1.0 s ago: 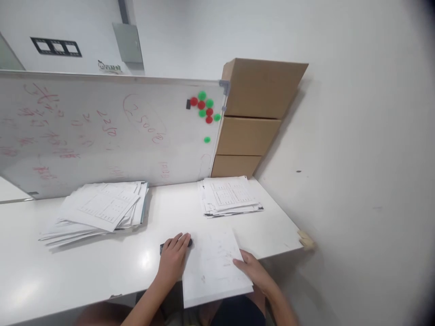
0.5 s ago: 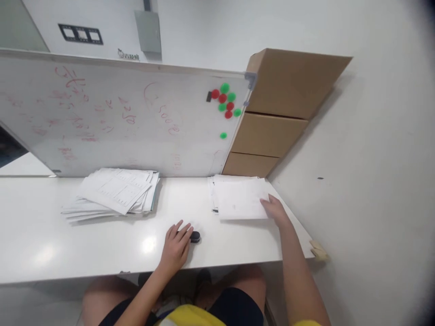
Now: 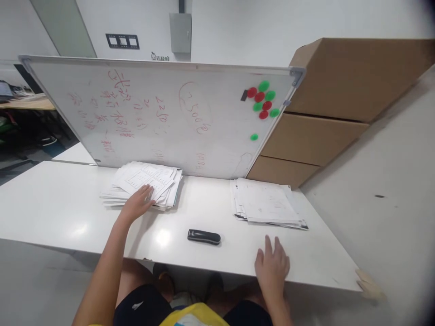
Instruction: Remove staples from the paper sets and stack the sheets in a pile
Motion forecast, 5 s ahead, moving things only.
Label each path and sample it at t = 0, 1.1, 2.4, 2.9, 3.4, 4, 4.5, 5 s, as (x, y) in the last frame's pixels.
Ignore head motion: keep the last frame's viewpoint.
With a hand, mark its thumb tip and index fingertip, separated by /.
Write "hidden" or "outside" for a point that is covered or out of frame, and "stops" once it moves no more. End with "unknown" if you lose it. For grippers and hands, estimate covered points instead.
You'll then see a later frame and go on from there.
sheet with boxed tables: (146, 180) (213, 237) (217, 246) (216, 243) (209, 266) hidden hidden hidden
paper with small text block: hidden (143, 180) (120, 178) (145, 221) (175, 274) (186, 267) (210, 261) (253, 263)
left hand: (152, 200)/(152, 190) (155, 203)/(154, 189) (116, 177)/(111, 181) unknown
right hand: (263, 248)/(267, 236) (236, 248)/(234, 240) (240, 255)/(234, 246) (237, 252)/(228, 242) (216, 273)/(211, 272) (224, 280)/(221, 281) (236, 262)/(233, 262) (276, 262)/(272, 254)

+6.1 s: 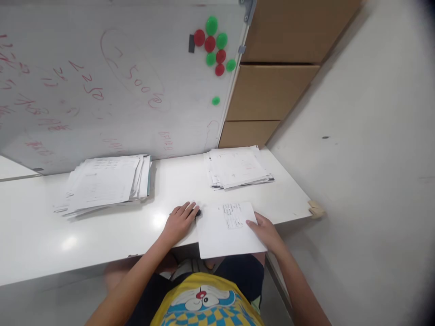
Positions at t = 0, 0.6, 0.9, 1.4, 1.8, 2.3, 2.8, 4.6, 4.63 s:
paper with small text block: (229, 228) (236, 170) (238, 166) stops
paper set with faint text lines: hidden (103, 182) (103, 182) (100, 179) (110, 182) (103, 178) (122, 174) (234, 224) (234, 224)
left hand: (189, 217)/(199, 208) (124, 208)/(123, 193) (105, 207)/(111, 195) (117, 193)/(114, 181) (110, 188)/(112, 187) (128, 183)/(119, 175) (121, 190)/(121, 186) (205, 229)/(200, 217) (202, 229)/(198, 218)
right hand: (250, 219)/(246, 212) (242, 174)/(243, 161) (237, 185)/(235, 174) (238, 174)/(237, 168) (240, 173)/(238, 167) (239, 172)/(237, 167) (241, 182)/(237, 177) (257, 226)/(254, 224) (257, 226)/(254, 224)

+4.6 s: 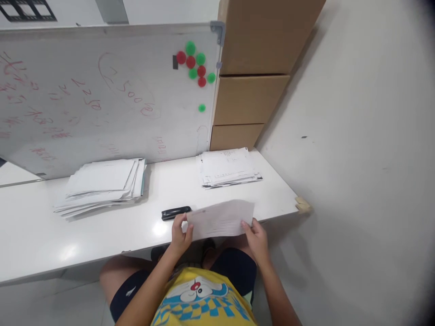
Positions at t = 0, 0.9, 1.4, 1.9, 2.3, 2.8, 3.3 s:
paper set with faint text lines: (220, 219) (216, 223) (213, 224) (221, 190) (226, 168) stops
blank white sheet: hidden hidden hidden (99, 178) (99, 178) (95, 182) (129, 222)
left hand: (189, 223)/(185, 213) (182, 214)/(183, 205) (182, 215)/(185, 206) (176, 213)/(177, 202) (130, 211)/(134, 202) (123, 193)/(116, 189) (121, 230)/(129, 228)
right hand: (242, 221)/(240, 220) (237, 226)/(236, 223) (233, 224)/(232, 222) unknown

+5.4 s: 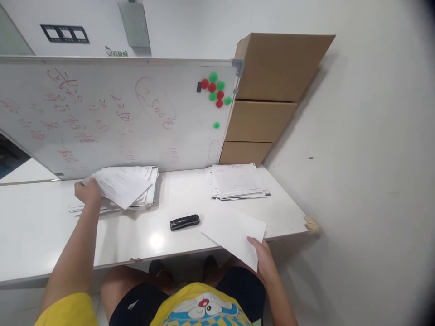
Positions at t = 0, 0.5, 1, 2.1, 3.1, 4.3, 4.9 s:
blank white sheet: (235, 233) (236, 233) (259, 229) hidden hidden hidden hidden
printed form with bold heading: (121, 186) (37, 144) (227, 238) (236, 223) (231, 229) (243, 195) (237, 180)
left hand: (92, 170)/(90, 173) (42, 156)/(31, 153) (252, 271)/(252, 268) (217, 226)/(216, 222) (193, 220)/(194, 211) (188, 221)/(193, 215) (159, 203)/(159, 197)
right hand: (246, 237)/(247, 231) (247, 237)/(247, 233) (254, 237)/(244, 234) (260, 228)/(259, 218) (250, 231)/(245, 228) (262, 196)/(256, 192) (247, 198)/(253, 189)

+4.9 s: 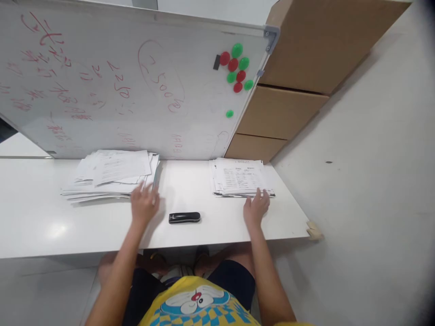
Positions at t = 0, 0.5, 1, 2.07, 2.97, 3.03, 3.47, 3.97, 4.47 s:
sheet with printed text: (122, 167) (136, 182) (186, 216) (230, 238) hidden hidden hidden hidden hidden
printed paper with oval stamp: hidden (115, 169) (115, 169) (212, 217) (245, 222) (244, 227) (238, 240) (235, 239) (230, 244)
left hand: (158, 194)/(158, 188) (142, 192)/(144, 185) (171, 225)/(176, 214) (214, 237)/(220, 226) (210, 226)/(205, 211) (209, 225)/(207, 213) (197, 218)/(197, 206) (189, 218)/(192, 208) (189, 219)/(192, 209)
right hand: (251, 196)/(258, 187) (239, 228)/(239, 219) (221, 221)/(209, 212) (238, 220)/(228, 215) (251, 223)/(250, 218) (250, 223)/(248, 219) (248, 237)/(244, 230) (247, 239)/(243, 232) (244, 240)/(241, 232)

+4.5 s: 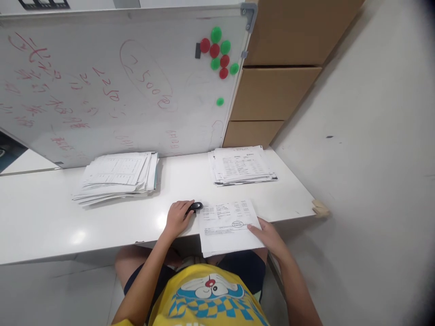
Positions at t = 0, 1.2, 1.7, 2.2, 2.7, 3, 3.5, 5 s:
printed paper with oval stamp: (229, 227) (228, 222) (231, 220) (235, 217) (225, 218) (224, 217) (247, 172) (238, 163)
sheet with long printed table: (116, 169) (116, 169) (116, 169) (116, 169) (116, 169) (116, 169) (116, 169) (225, 208)
left hand: (192, 210)/(194, 201) (192, 211)/(195, 202) (193, 211)/(195, 201) (193, 211)/(195, 201) (192, 209)/(195, 201) (189, 211)/(197, 202) (191, 212)/(195, 200) (141, 185)/(138, 174)
right hand: (246, 225)/(244, 217) (247, 222)/(244, 212) (250, 220)/(248, 211) (251, 219)/(250, 211) (243, 219)/(240, 212) (242, 213)/(238, 209) (263, 172)/(260, 172) (237, 208)/(238, 198)

